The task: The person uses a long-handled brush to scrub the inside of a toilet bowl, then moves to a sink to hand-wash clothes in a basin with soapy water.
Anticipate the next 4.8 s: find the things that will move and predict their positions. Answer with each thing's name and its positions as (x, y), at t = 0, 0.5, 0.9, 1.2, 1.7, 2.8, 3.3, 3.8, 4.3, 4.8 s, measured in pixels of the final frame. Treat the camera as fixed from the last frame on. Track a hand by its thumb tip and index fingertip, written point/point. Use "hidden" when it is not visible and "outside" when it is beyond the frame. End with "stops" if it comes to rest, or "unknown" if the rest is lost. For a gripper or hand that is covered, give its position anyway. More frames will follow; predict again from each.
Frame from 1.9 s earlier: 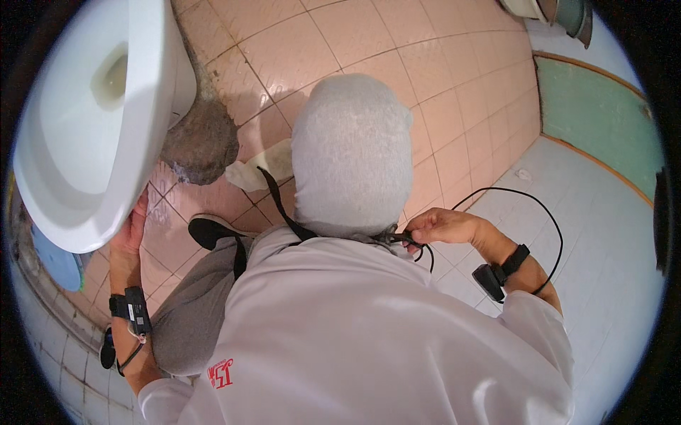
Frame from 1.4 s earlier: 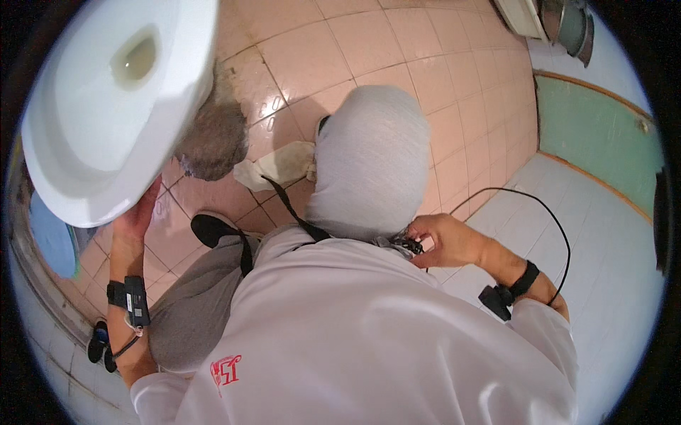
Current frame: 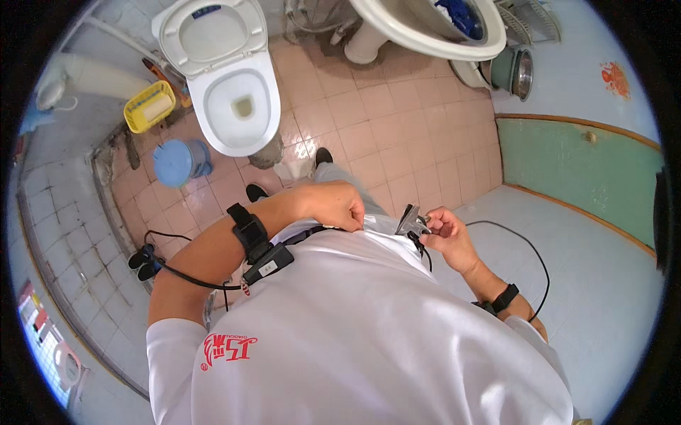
small crumpled tissue: hidden hidden hidden hidden hidden (211, 200) (186, 224) (162, 226) (155, 206) (161, 190)
left hand: (355, 230)/(356, 227) (370, 217)/(369, 212) (381, 214)/(376, 210) (377, 204)/(378, 200) (376, 198)/(379, 195) (207, 198)/(214, 187) (183, 230)/(182, 220) (159, 231)/(159, 224) (148, 211)/(150, 207) (155, 192)/(156, 190)
right hand: (422, 240)/(426, 220) (426, 237)/(434, 219) (429, 222)/(439, 208) (425, 228)/(437, 212) (408, 226)/(420, 215) (368, 193)/(368, 178) (349, 190)/(353, 176) (339, 149)/(344, 137) (334, 147)/(343, 136) (334, 161)/(342, 151)

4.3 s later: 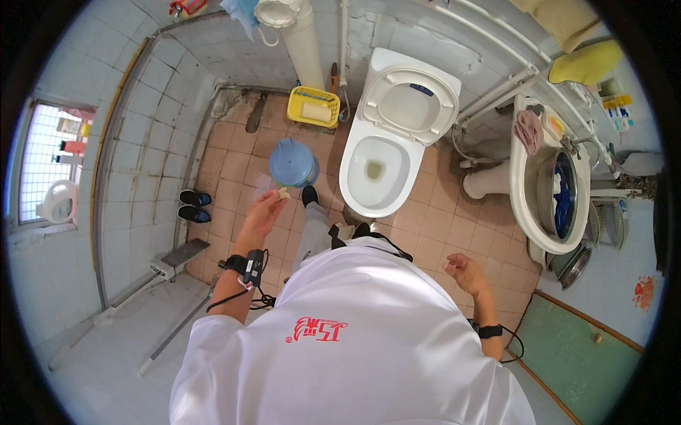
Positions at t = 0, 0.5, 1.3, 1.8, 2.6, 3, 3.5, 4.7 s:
orange long-handled toilet brush: (334, 82) (334, 82) (334, 82) (334, 82) (334, 82) (334, 82) (334, 89) (319, 124)
yellow plastic basket with paper roll: (314, 107) (314, 107) (314, 107) (315, 109) (291, 119) (295, 107) (290, 104) (290, 104)
left hand: (275, 193)/(277, 191) (278, 178)/(280, 177) (327, 116)/(326, 117) (305, 108)/(298, 100) (277, 97)/(273, 91) (287, 98)/(284, 90) (337, 75)/(337, 68) (292, 124)/(294, 120)
right hand: (444, 265)/(450, 260) (437, 273)/(443, 269) (435, 284)/(439, 282) (411, 295)/(415, 293) (409, 264)/(411, 263) (408, 263)/(411, 262) (403, 270)/(406, 269) (484, 221)/(488, 215)

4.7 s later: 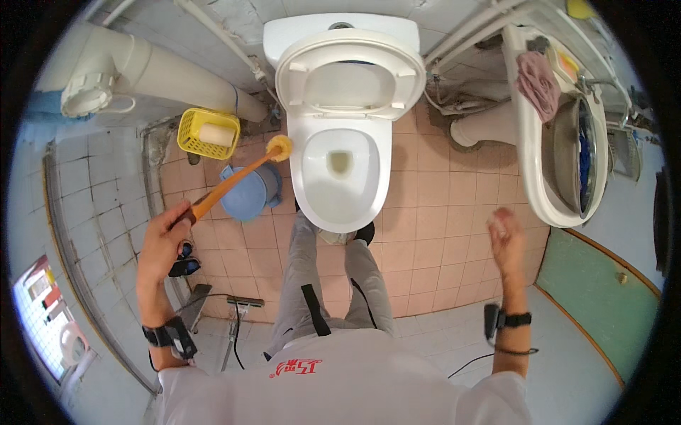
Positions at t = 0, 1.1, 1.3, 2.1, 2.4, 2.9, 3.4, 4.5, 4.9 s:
orange long-handled toilet brush: (229, 183) (339, 197) (340, 197) (331, 195) (356, 192) (363, 192) (360, 190) (359, 209) (394, 208)
left hand: (190, 220)/(193, 204) (340, 214)/(340, 222) (338, 222)/(338, 227) (330, 219)/(331, 215) (364, 203)/(365, 207) (357, 205)/(365, 192) (366, 208)/(359, 197) (375, 224)/(359, 212) (400, 219)/(386, 214)
right hand: (490, 225)/(494, 215) (521, 165)/(532, 141) (520, 164)/(531, 139) (521, 162)/(532, 139) (411, 225)/(417, 195) (375, 220)/(378, 212) (398, 237)/(396, 233) (425, 229)/(416, 230) (451, 185)/(447, 191)

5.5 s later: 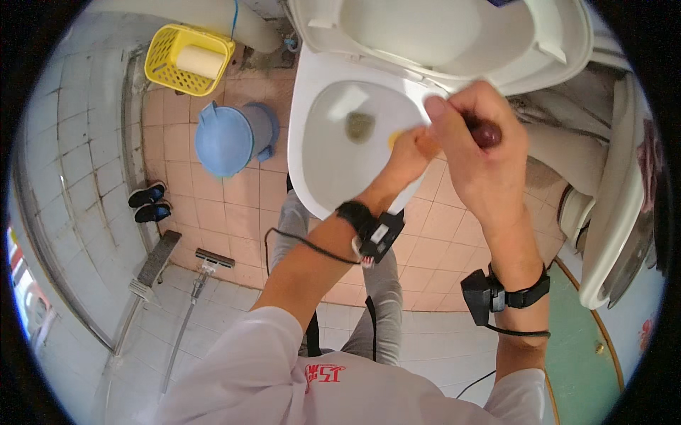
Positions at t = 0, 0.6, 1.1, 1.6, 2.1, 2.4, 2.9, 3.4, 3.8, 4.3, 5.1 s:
orange long-handled toilet brush: (431, 137) (379, 172) (429, 195) (381, 186) (385, 165) (370, 165) (384, 161) (385, 167) (395, 185) (372, 188) (371, 155)
left hand: (444, 146)/(434, 151) (381, 178)/(381, 177) (443, 196)/(433, 193) (394, 182)/(381, 180) (401, 158)/(385, 157) (380, 158)/(368, 156) (395, 147)/(382, 145) (394, 153)/(383, 151) (414, 173)/(406, 166) (372, 177)/(378, 178) (375, 140)/(383, 157)
right hand: (440, 106)/(455, 125) (445, 251)/(435, 248) (427, 282)/(444, 278) (393, 233)/(402, 242) (378, 232)/(393, 231) (356, 225)/(377, 226) (369, 226)/(393, 223) (364, 228)/(386, 225) (362, 256)/(381, 258) (347, 248)/(360, 249) (361, 162)/(367, 173)

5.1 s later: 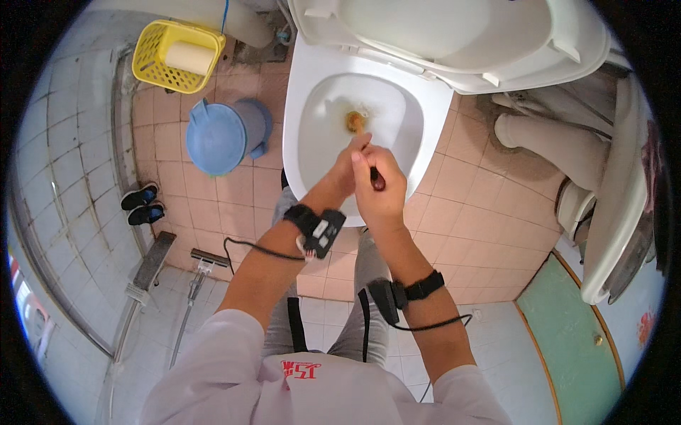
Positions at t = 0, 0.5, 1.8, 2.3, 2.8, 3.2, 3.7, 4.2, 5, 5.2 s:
orange long-handled toilet brush: (365, 152) (359, 163) (361, 169) (360, 174) (360, 189) (389, 215) (396, 203) (420, 188) (339, 177) (317, 223)
left hand: (369, 136)/(377, 152) (367, 163)/(375, 181) (379, 185)/(366, 169) (373, 198)/(361, 181) (369, 205)/(362, 191) (397, 221)/(385, 209) (405, 206)/(390, 198) (409, 193)/(394, 188) (365, 171)/(368, 174) (344, 204)/(344, 207)
right hand: (355, 160)/(363, 171) (343, 207)/(353, 212) (422, 240)/(414, 240) (428, 242)/(418, 242) (428, 248)/(417, 243) (472, 235)/(465, 236) (487, 212)/(479, 213) (502, 173)/(495, 179) (252, 230)/(260, 225) (241, 266)/(244, 262)

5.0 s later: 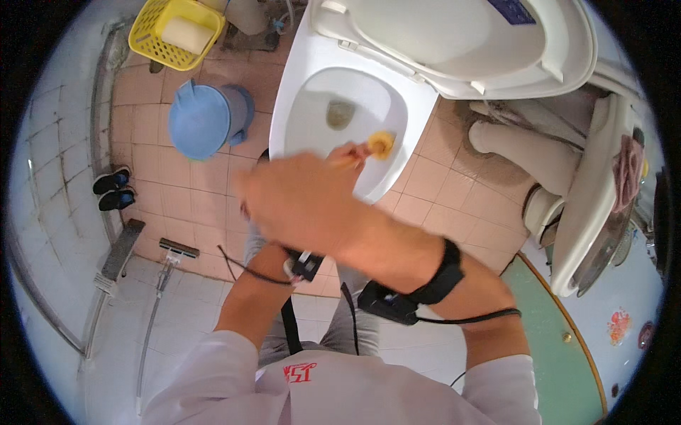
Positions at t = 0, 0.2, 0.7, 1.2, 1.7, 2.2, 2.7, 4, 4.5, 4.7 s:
orange long-handled toilet brush: (338, 163) (310, 206) (345, 201) (363, 186) (355, 173) (329, 165) (352, 171) (402, 207) (372, 225) (366, 176)
left hand: (358, 161)/(360, 164) (333, 191)/(332, 194) (365, 183)/(374, 184) (373, 192)/(372, 172) (362, 187)/(358, 167) (344, 176)/(336, 158) (363, 183)/(358, 163) (393, 200)/(388, 203) (370, 213)/(368, 213) (373, 163)/(364, 160)
right hand: (254, 202)/(261, 199) (233, 241)/(236, 238) (277, 283)/(271, 250) (318, 246)/(321, 250) (314, 246)/(322, 241) (321, 251)/(331, 244) (312, 251)/(321, 245) (517, 204)/(492, 230) (448, 268)/(414, 288) (403, 226)/(384, 239)

